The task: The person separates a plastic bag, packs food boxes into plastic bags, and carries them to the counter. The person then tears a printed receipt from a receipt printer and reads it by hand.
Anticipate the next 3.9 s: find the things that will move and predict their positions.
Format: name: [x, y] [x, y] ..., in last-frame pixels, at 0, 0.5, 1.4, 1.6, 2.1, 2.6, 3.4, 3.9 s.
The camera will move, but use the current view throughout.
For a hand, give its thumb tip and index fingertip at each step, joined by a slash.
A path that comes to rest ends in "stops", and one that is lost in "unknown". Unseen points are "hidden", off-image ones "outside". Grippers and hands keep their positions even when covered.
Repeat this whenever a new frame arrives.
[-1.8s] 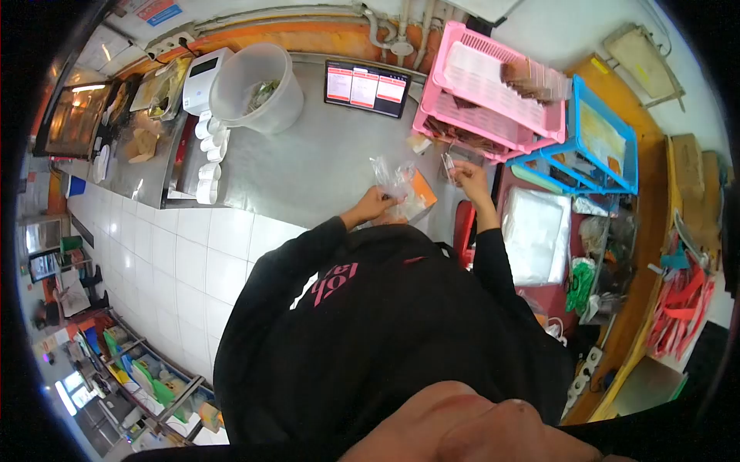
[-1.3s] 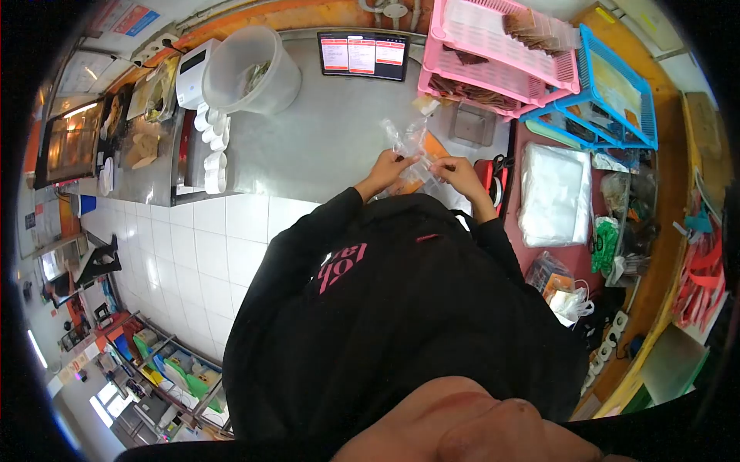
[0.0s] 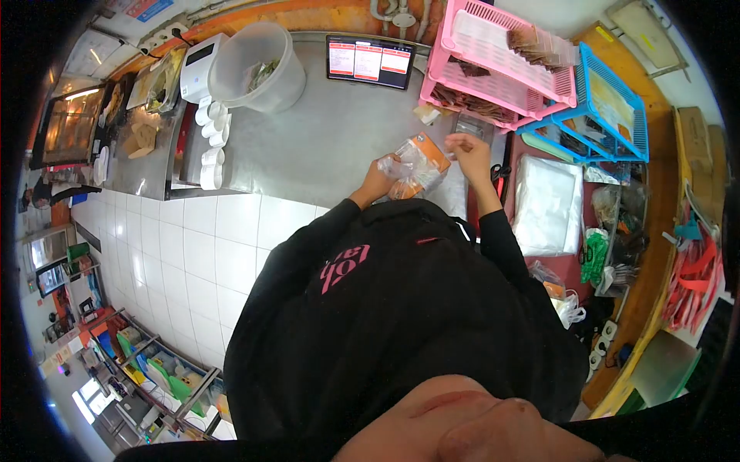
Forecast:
orange food box in clear plastic bag: [417, 165] [415, 165] [410, 166] [409, 166] [410, 167] [414, 165] [420, 184] [385, 185]
left hand: [408, 176]/[403, 165] [404, 177]/[413, 165] [405, 164]/[406, 164] [406, 166]/[406, 163] [408, 169]/[406, 163] [407, 174]/[405, 163] [408, 198]/[426, 172] [368, 163]/[374, 141]
right hand: [445, 148]/[445, 140] [423, 166]/[424, 161] [417, 168]/[415, 170] [418, 168]/[416, 174] [416, 168]/[415, 174] [424, 169]/[423, 166] [444, 187]/[455, 180] [421, 192]/[421, 193]

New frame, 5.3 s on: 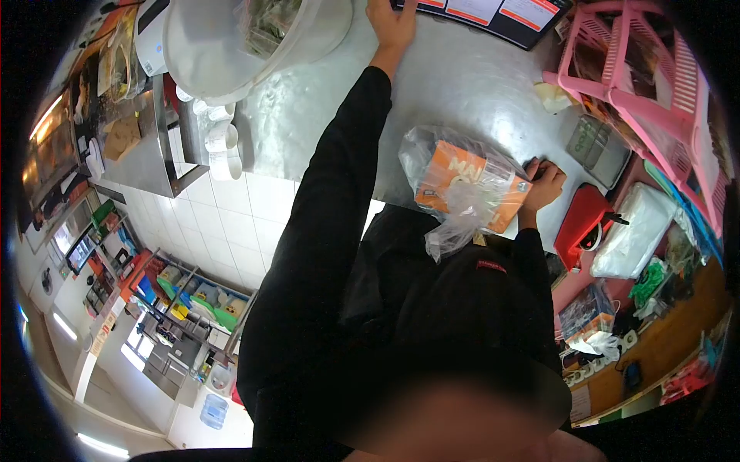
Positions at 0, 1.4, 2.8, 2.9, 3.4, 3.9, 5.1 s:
orange food box in clear plastic bag: [468, 188] [476, 247] [544, 347] stops
left hand: outside [453, 236]/[464, 225] [553, 322]/[557, 312] [548, 327]/[549, 317] [510, 356]/[510, 347] [513, 384]/[515, 378] [517, 402]/[523, 399]
right hand: [536, 159]/[543, 165] [519, 261]/[511, 246] [519, 367]/[524, 370] [518, 367]/[523, 370] [517, 380]/[521, 382] [511, 385]/[516, 388] [479, 453]/[482, 458]

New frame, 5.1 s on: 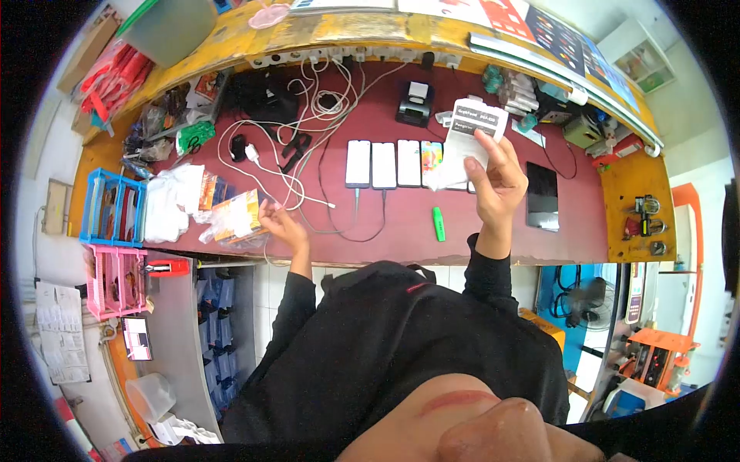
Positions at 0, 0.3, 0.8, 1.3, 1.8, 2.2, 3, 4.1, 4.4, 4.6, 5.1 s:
curled order receipt: [469, 135] [502, 86] [496, 53] [501, 64] stops
curled order receipt: [578, 97] [578, 97] [578, 97] [569, 85] [547, 116] [490, 120] [537, 84] [542, 80] stops
short printed receipt: [475, 99] [475, 99] [475, 99] [475, 99] [475, 99] [475, 99] [475, 99] [475, 99] [469, 106] [465, 111] [475, 137]
left hand: [276, 206]/[265, 202] [247, 238]/[239, 233] [230, 270]/[225, 267] [287, 259]/[279, 256] [304, 254]/[296, 250] [302, 243]/[292, 238] [271, 267]/[264, 263] [335, 231]/[325, 228] [324, 241]/[314, 239] [335, 220]/[325, 216] [464, 139]/[464, 128]
right hand: [472, 155]/[478, 130] [509, 79]/[516, 61] [490, 54]/[498, 53] [558, 73]/[580, 73] [558, 138]/[555, 130] [504, 148]/[497, 137] [541, 82]/[542, 65] [463, 109]/[465, 111] [474, 103]/[479, 102] [477, 108]/[478, 104] [485, 150]/[490, 141]

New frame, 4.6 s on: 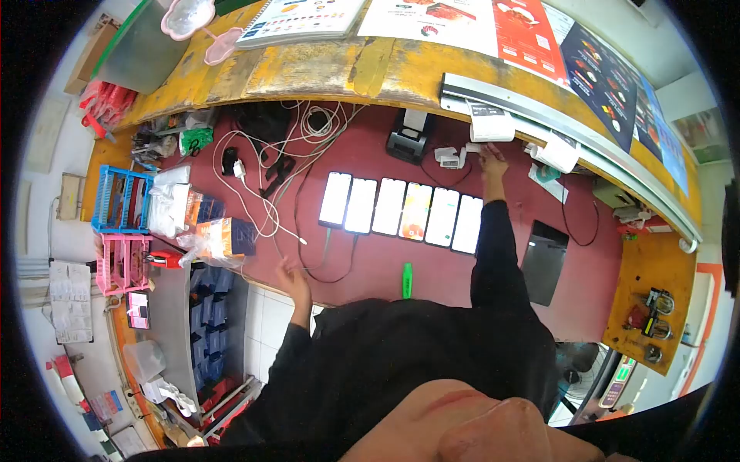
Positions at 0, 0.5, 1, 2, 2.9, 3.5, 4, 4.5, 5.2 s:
short printed receipt: [474, 148] [402, 256] [305, 311] [148, 314] [135, 320] [194, 301] [226, 234] [222, 241] [239, 236]
left hand: [295, 264]/[288, 258] [386, 258]/[392, 240] [292, 317]/[284, 300] [147, 317]/[137, 312] [141, 330]/[130, 322] [187, 316]/[187, 284] [223, 251]/[217, 224] [217, 259]/[212, 222] [218, 258]/[215, 219]
right hand: [489, 145]/[492, 140] [418, 268]/[428, 259] [314, 321]/[311, 313] [157, 321]/[149, 304] [169, 265]/[174, 262] [235, 299]/[239, 297] [283, 293]/[286, 294] [219, 245]/[225, 243] [248, 229]/[256, 239]

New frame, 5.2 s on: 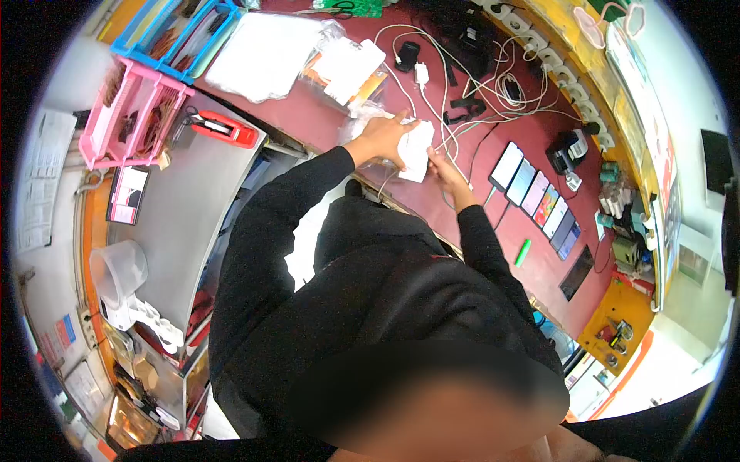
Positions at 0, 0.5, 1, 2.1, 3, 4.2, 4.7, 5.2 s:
long printed receipt: [577, 143] [577, 143] [577, 143] [577, 143] [611, 168] [561, 231] [590, 202] [606, 212]
left hand: [399, 169]/[419, 121] [396, 175]/[418, 121] [450, 227]/[450, 202] [456, 232]/[443, 199] [454, 234]/[440, 201] [454, 230]/[442, 202] [652, 224]/[659, 219] [691, 243]/[699, 236]
right hand: [429, 149]/[425, 162] [443, 168]/[442, 174] [566, 178]/[565, 176] [617, 155]/[626, 154] [629, 195]/[626, 188] [581, 225]/[584, 220] [583, 276]/[603, 256] [578, 293]/[580, 285]

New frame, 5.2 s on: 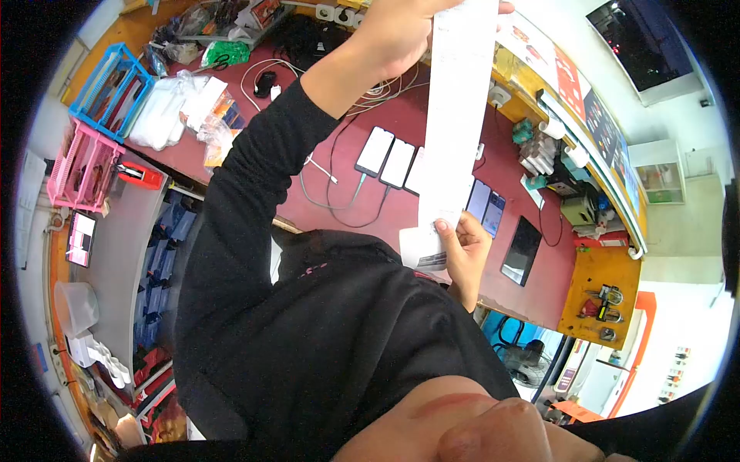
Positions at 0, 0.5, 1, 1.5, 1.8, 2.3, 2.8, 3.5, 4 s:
long printed receipt: [454, 121] [452, 113] [454, 107] [458, 106] [458, 108] [458, 111] [453, 112] [445, 115] [443, 109]

